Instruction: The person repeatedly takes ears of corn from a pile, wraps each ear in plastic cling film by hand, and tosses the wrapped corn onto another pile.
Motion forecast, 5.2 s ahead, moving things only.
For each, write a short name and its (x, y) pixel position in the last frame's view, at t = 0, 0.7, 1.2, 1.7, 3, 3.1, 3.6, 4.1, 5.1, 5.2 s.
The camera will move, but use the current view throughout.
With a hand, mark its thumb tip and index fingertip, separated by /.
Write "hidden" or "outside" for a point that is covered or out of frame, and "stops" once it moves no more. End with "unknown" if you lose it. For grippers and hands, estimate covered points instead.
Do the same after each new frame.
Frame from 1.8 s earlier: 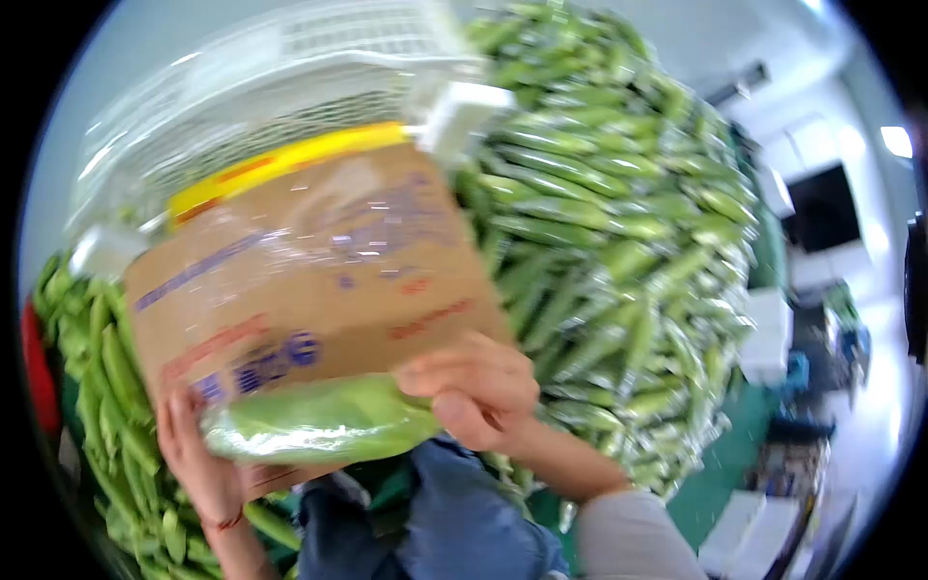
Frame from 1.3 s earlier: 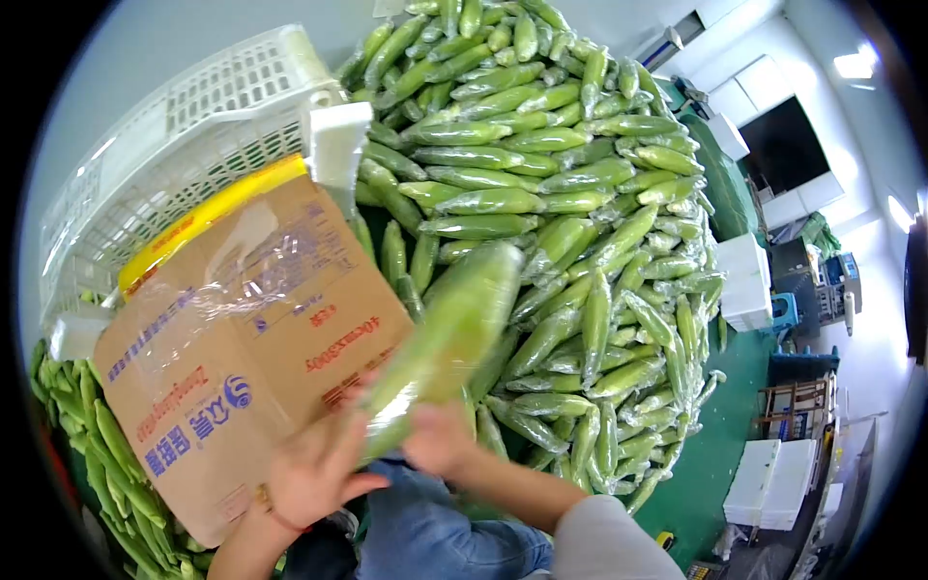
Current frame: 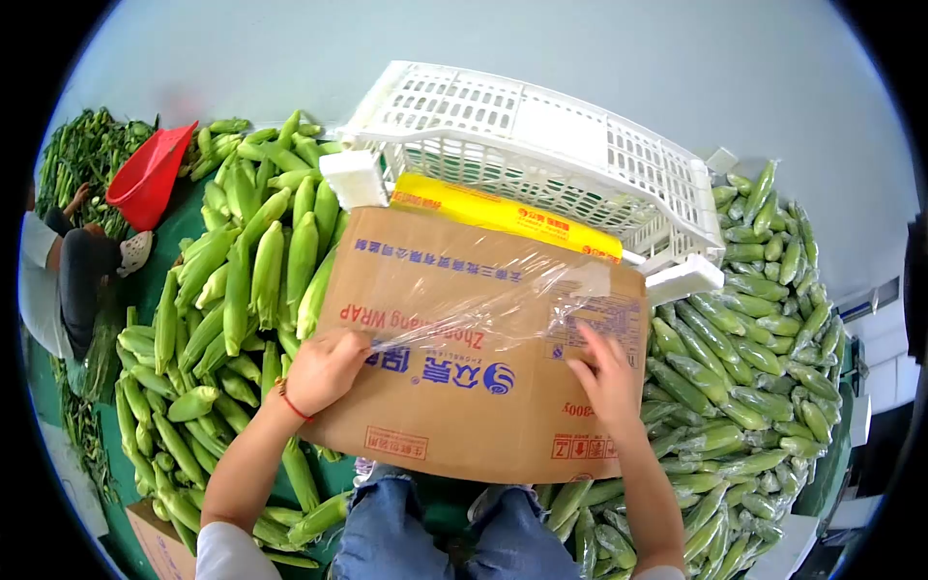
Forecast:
ear of corn in green husk: (300, 476) (300, 476) (300, 476) (292, 465) (477, 381) (496, 403) (503, 392) (472, 336) (507, 392) (531, 393)
left hand: (363, 352)/(363, 348) (358, 296)/(356, 294) (330, 473)/(332, 464) (316, 494)/(294, 488) (477, 340)/(473, 335) (484, 399)/(474, 377) (479, 415)/(480, 384) (474, 297)/(489, 248) (431, 308)/(442, 310) (410, 328)/(429, 321)
right hand: (573, 365)/(581, 337) (634, 328)/(633, 329) (593, 465)/(590, 465) (592, 465)/(590, 464) (511, 378)/(530, 369) (513, 395)/(534, 384) (494, 434)/(514, 385) (486, 363)/(492, 318) (511, 441)/(477, 426) (513, 452)/(529, 406)

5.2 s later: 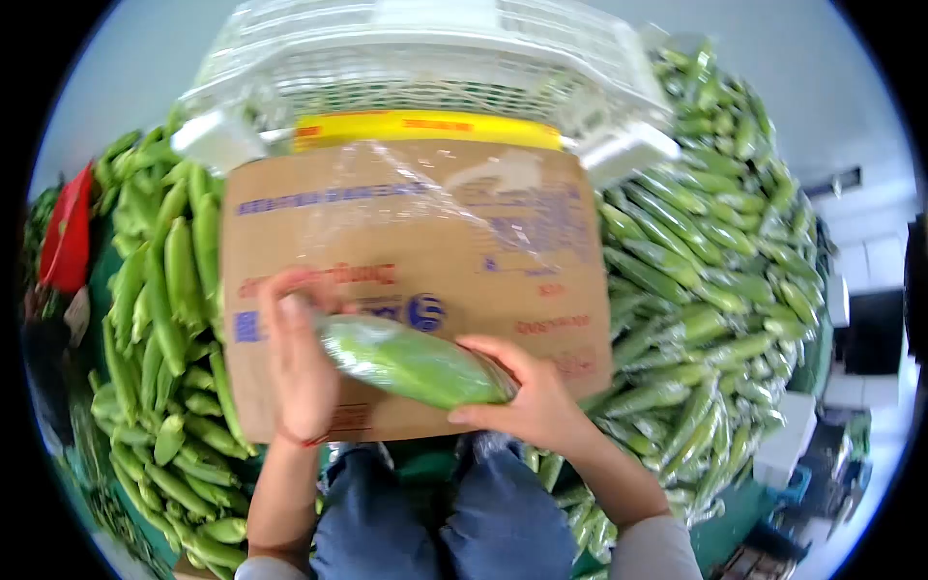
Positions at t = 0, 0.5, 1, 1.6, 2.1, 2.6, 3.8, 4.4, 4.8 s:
ear of corn in green husk: (412, 362) (607, 384) (736, 399) hidden hidden hidden hidden hidden hidden
ear of corn in green husk: (226, 391) hidden hidden hidden (250, 393) (180, 386) (418, 389) (385, 250) (443, 411)
yellow roll of cling film: (428, 129) (428, 129) (428, 129) (426, 129) (415, 127) (408, 126) (410, 122) (427, 123) (427, 123)
left hand: (287, 292)/(311, 275) (454, 432)/(435, 364) (383, 402)/(395, 350) (250, 263)/(250, 254) (273, 419)/(243, 410) (203, 451)/(188, 408) (425, 425)/(396, 359) (374, 214)/(379, 161) (393, 213)/(394, 162)
right hand: (457, 407)/(462, 344) (693, 354)/(672, 275) (755, 408)/(740, 394) (572, 248)/(572, 241) (559, 398)/(560, 402) (562, 403)/(562, 406) (433, 373)/(465, 342) (414, 269)/(409, 212) (480, 466)/(482, 409)

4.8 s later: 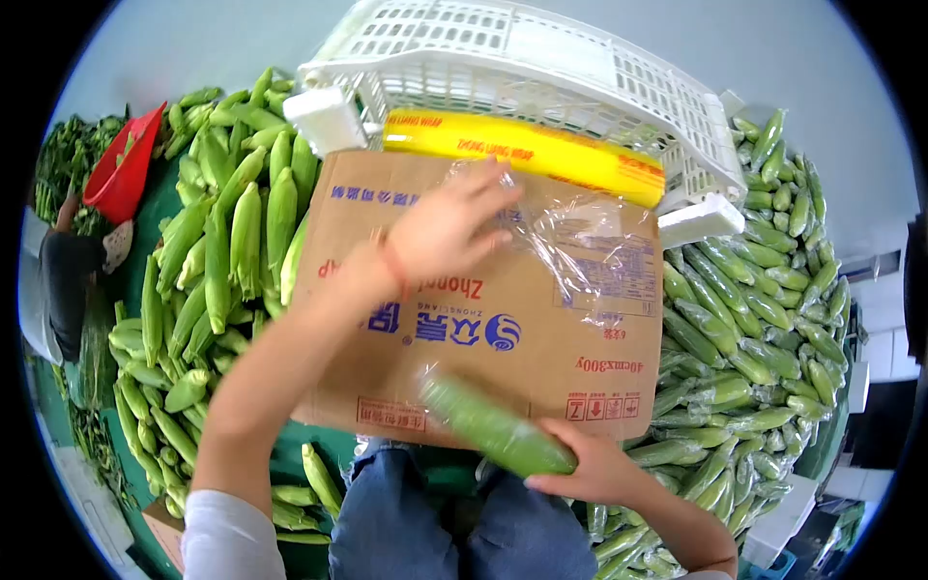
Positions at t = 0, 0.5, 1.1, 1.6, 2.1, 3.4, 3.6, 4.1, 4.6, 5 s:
ear of corn in green husk: (496, 426) (524, 376) (505, 402) (682, 468) (709, 499) hidden hidden hidden hidden hidden
left hand: (497, 234)/(509, 187) (501, 273)/(498, 197) (388, 374)/(398, 358) (612, 488)/(619, 413) (487, 376)/(487, 348) (400, 336)/(390, 278) (407, 239)/(404, 199) (286, 314)/(288, 311) (267, 331)/(246, 309) (242, 248)/(224, 241)
right hand: (527, 481)/(536, 430) (559, 375)/(450, 405) (708, 420)/(699, 413) (660, 472)/(659, 453) (673, 518)/(683, 511) (601, 378)/(611, 359) (595, 274)/(602, 261) (666, 375)/(665, 376) (607, 433)/(606, 436) (607, 434)/(605, 436)

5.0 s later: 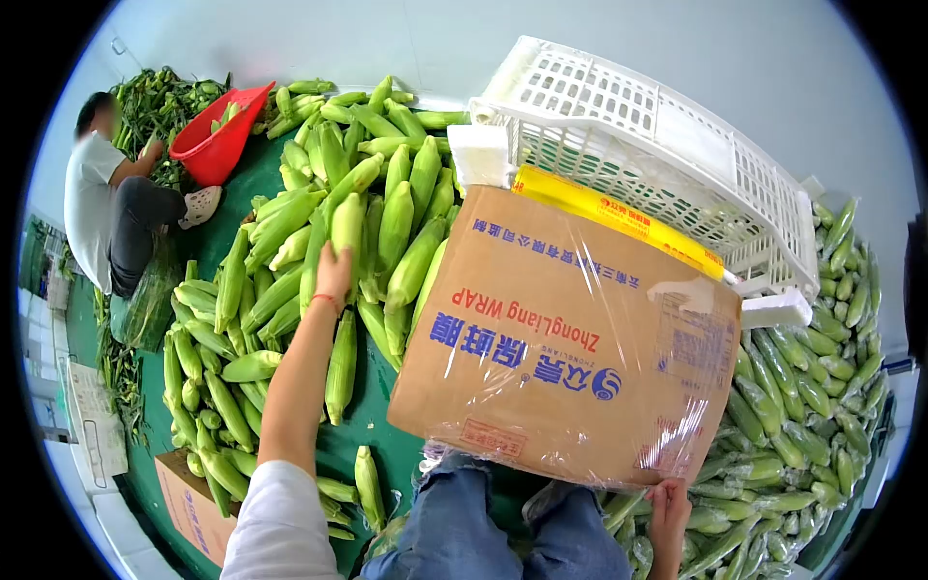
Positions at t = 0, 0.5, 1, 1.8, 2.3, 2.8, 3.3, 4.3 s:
ear of corn in green husk: (347, 244) (619, 441) (585, 389) (617, 388) (588, 342) (634, 461) (614, 414) (743, 548)
left hand: (350, 249)/(331, 237) (550, 460)/(616, 430) (501, 444)/(510, 419) (608, 345)/(617, 289) (592, 281)/(608, 244) (643, 432)/(676, 409) (552, 318)/(561, 314) (556, 424)/(585, 396)
right hand: (662, 488)/(660, 490) (663, 498)/(662, 498) (615, 407)/(641, 387) (607, 426)/(634, 383) (607, 371)/(626, 329) (653, 453)/(598, 454) (613, 483)/(642, 416) (729, 560)/(755, 552)

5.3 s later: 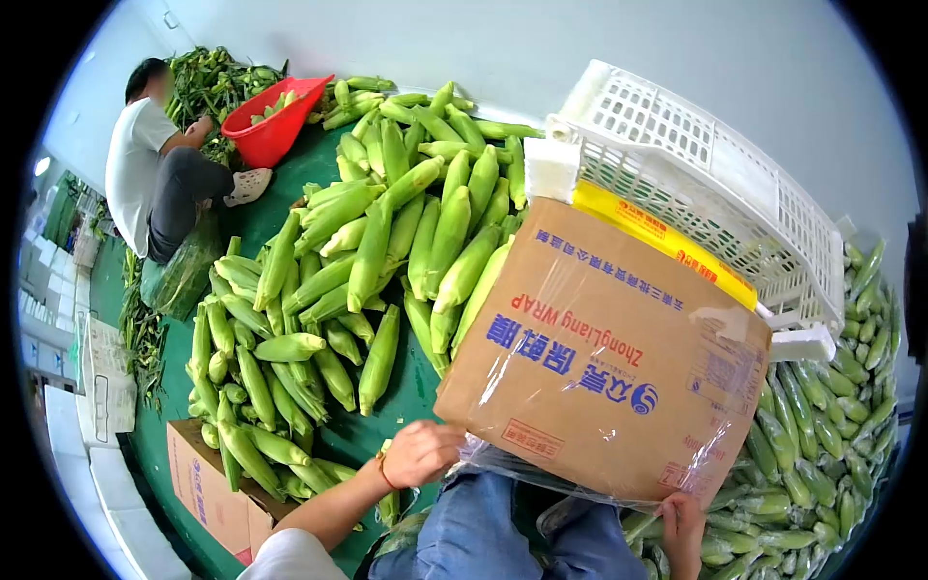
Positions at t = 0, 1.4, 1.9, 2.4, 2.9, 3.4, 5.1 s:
ear of corn in green husk: (370, 254) (575, 401) (555, 465) (602, 336) (598, 369) (536, 515) (706, 544)
yellow roll of cling film: (668, 242) (695, 258) (687, 246) (671, 244) stops
left hand: (449, 451)/(456, 447) (539, 337)/(539, 337) (605, 489)/(632, 423) (637, 334)/(641, 307) (646, 329)/(667, 281) (653, 325)/(669, 277) (650, 525)/(702, 498)
right hand: (669, 503)/(667, 506) (645, 413)/(669, 392) (620, 453)/(635, 440) (634, 383)/(662, 331) (632, 396)/(659, 350) (601, 543)/(613, 495) (745, 548)/(740, 533)

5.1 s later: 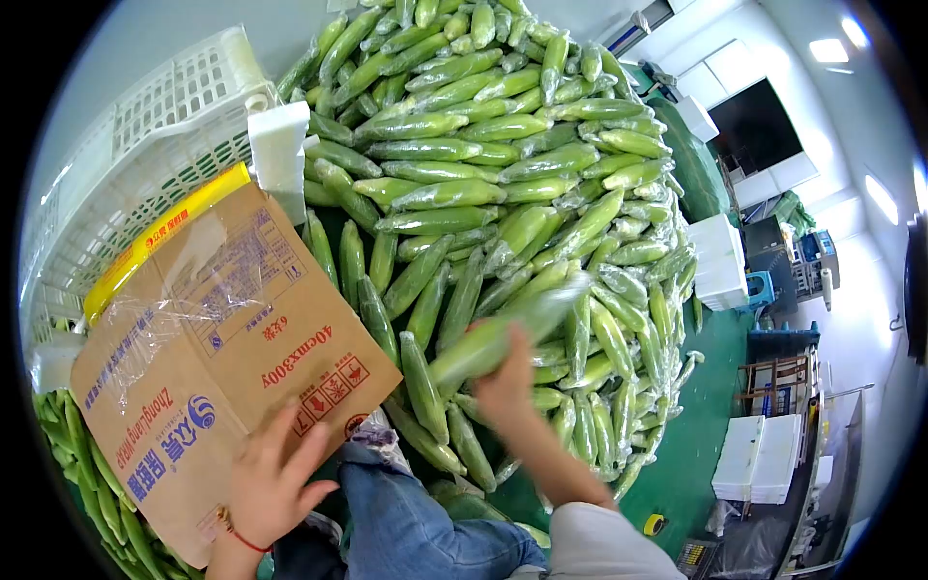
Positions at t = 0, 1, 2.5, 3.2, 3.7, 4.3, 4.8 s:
ear of corn in green husk: (132, 540) (132, 540) (122, 482) (150, 515) (123, 450) (129, 479) (182, 568)
yellow roll of cling film: (162, 233) (128, 255) (98, 295) (83, 299) (91, 297) stops
left hand: (326, 487)/(314, 426) (174, 530)/(164, 523) (189, 492)/(161, 469) (246, 514)/(191, 465) (169, 447)/(153, 439) (176, 433)/(137, 389) (164, 381)/(136, 321)
right hand: (514, 327)/(489, 321) (315, 368)/(315, 370) (205, 438)/(192, 394) (217, 467)/(226, 434) (197, 433)/(164, 413) (208, 455)/(170, 431) (289, 531)/(252, 489)

